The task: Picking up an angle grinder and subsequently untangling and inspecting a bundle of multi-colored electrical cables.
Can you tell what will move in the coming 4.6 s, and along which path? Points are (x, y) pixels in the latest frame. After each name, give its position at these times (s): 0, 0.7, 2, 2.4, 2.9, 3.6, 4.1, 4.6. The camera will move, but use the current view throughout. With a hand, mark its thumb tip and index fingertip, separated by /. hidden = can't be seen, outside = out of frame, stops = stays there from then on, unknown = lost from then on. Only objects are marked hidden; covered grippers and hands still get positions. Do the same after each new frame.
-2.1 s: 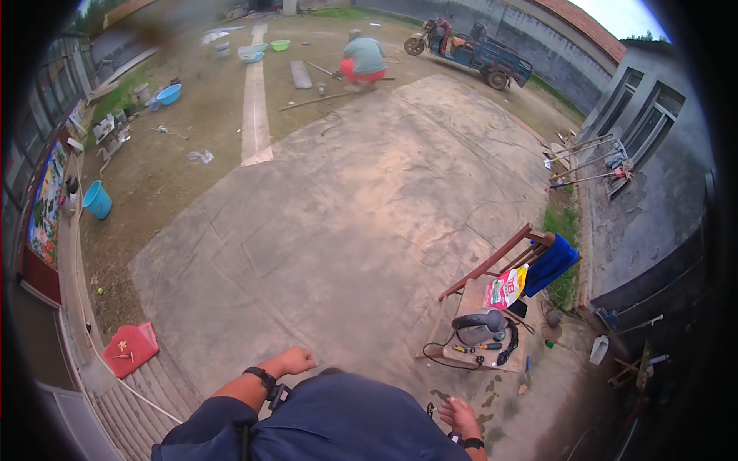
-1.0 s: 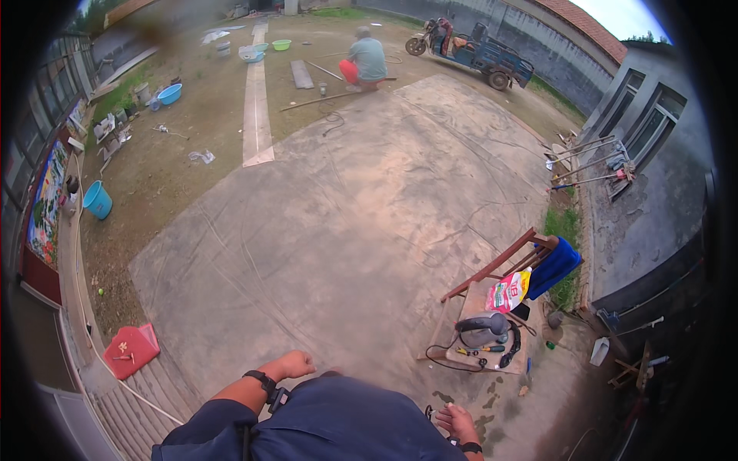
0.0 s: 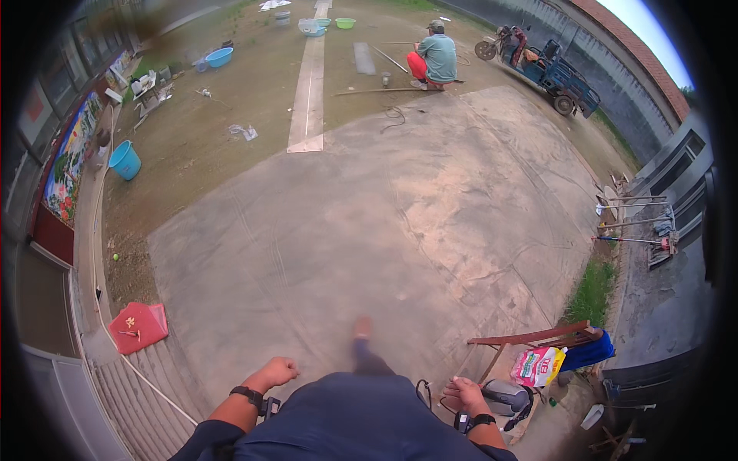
small white cigarette: (455, 379) (391, 220) (356, 79) (354, 65) (347, 46) (344, 35) (357, 31) hidden
left hand: (300, 374)/(296, 376) (266, 281)/(262, 288) (269, 92)/(268, 95) (275, 65)/(273, 67) (283, 52)/(280, 55) (291, 33)/(289, 34) (305, 24)/(304, 25) (322, 20)/(322, 21)
right hand: (455, 379)/(450, 382) (389, 214)/(390, 223) (354, 75)/(355, 82) (353, 62)/(353, 68) (347, 44)/(347, 49) (344, 34)/(344, 37) (357, 27)/(360, 33) (362, 23)/(367, 29)

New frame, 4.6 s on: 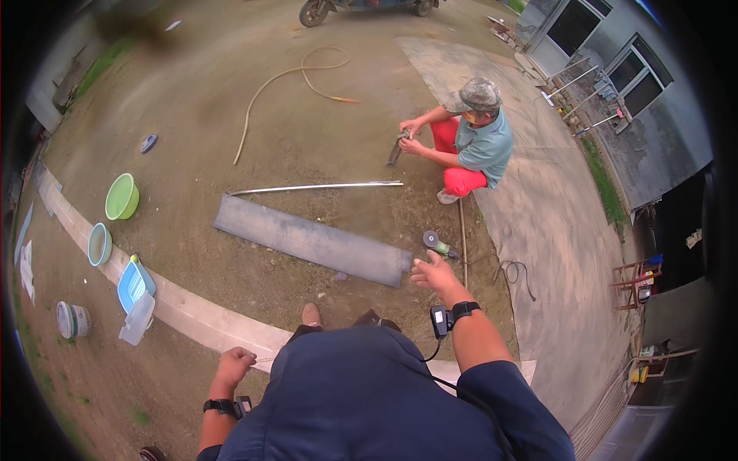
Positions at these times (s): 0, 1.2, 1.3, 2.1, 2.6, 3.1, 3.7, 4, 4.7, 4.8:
left hand: (252, 357)/(253, 357) (249, 317)/(248, 319) stops
right hand: (418, 260)/(432, 252) (421, 285)/(423, 286) (422, 285)/(424, 285) (421, 283)/(424, 284) (419, 282)/(422, 283) stops

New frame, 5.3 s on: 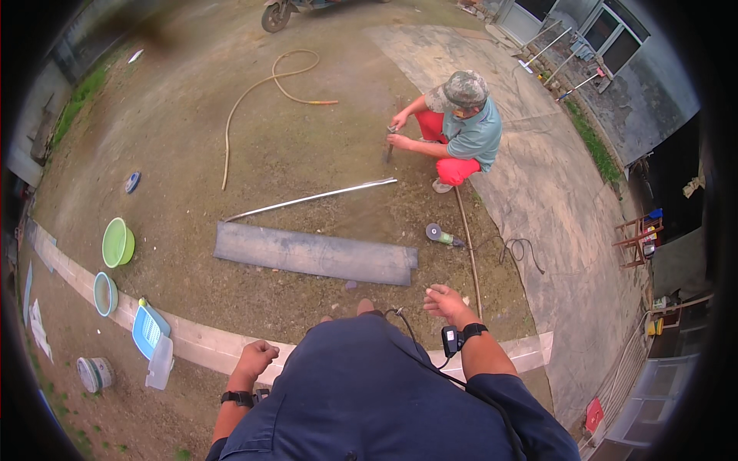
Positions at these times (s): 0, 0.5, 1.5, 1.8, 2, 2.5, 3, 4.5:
small white cigarette: (428, 290) (429, 291) (426, 292) (402, 258) (380, 215) hidden hidden hidden
left hand: (278, 351)/(275, 355) (280, 351)/(276, 355) (277, 355)/(275, 359) (267, 358)/(266, 360) (267, 347)/(266, 349) (303, 280)/(303, 285) (316, 239)/(316, 245) (235, 198)/(236, 201)
right hand: (428, 291)/(431, 288) (429, 291)/(432, 289) (426, 292)/(429, 289) (401, 258)/(407, 250) (380, 212)/(390, 204) (366, 142)/(375, 148) (375, 137)/(384, 144) (353, 221)/(358, 221)

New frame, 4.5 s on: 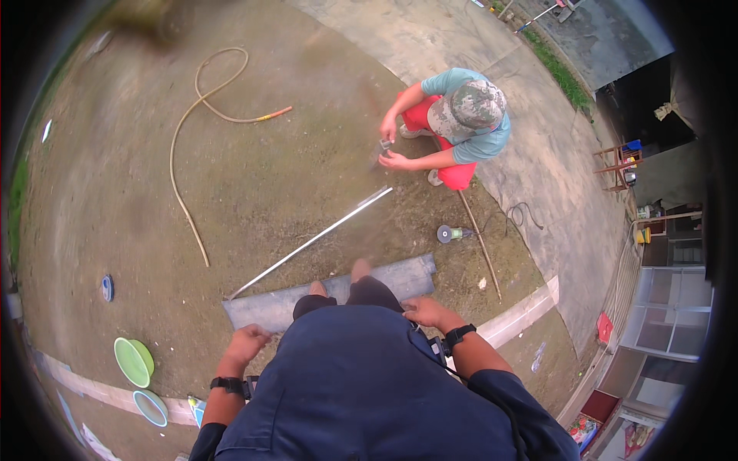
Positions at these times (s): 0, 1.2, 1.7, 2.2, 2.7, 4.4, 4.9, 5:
left hand: (268, 338)/(269, 338) (281, 325)/(277, 331) (279, 322)/(276, 331) (280, 326)/(279, 333) (279, 330)/(280, 333) stops

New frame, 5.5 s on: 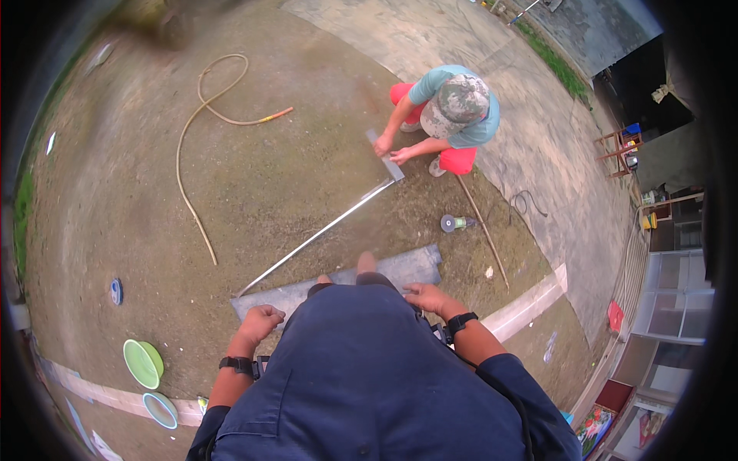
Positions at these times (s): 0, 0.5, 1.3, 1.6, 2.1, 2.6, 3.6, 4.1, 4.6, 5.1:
small white cigarette: hidden hidden hidden hidden hidden hidden hidden (639, 245) (642, 237) (646, 208)
left hand: (283, 319)/(282, 320) (283, 323)/(282, 324) (414, 321)/(409, 317) (474, 308)/(468, 304) (552, 282)/(548, 279) (588, 272)/(584, 270) (624, 223)/(622, 223) (630, 204)/(628, 204) (636, 191)/(633, 190) (638, 182)/(636, 183)
right hand: (403, 299)/(405, 289) (425, 329)/(426, 321) (593, 448)/(610, 433) (622, 418)/(627, 422) (657, 357)/(662, 356) (672, 321)/(676, 319) (673, 251)/(673, 246) (639, 244)/(639, 246) (642, 237)/(642, 238) (646, 207)/(647, 209)

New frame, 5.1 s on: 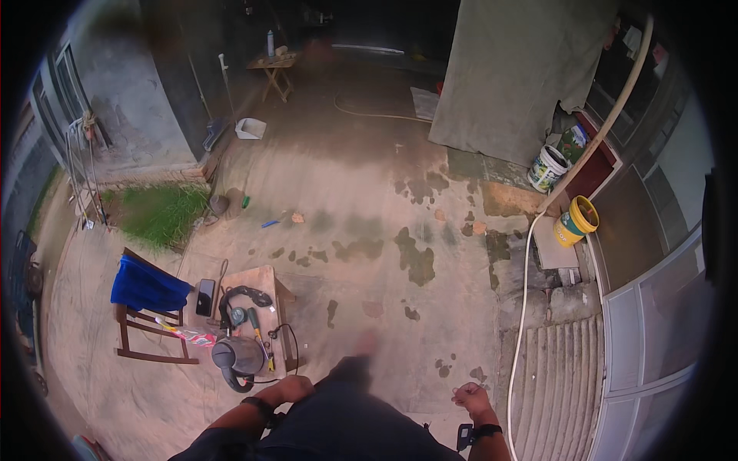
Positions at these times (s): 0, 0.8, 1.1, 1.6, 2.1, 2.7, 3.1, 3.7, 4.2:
left hand: (312, 393)/(311, 394) (355, 206)/(357, 210) (359, 166)/(360, 172) (362, 101)/(363, 103) (369, 74)/(368, 77) (347, 56)/(345, 61) (343, 60)/(343, 63) (311, 63)/(311, 68) (306, 63)/(307, 67)
right hand: (456, 392)/(460, 395) (474, 194)/(474, 199) (449, 140)/(448, 142) (422, 84)/(422, 86) (412, 60)/(412, 62) (396, 52)/(395, 53) (367, 34)/(366, 36) (301, 8)/(299, 7) outside

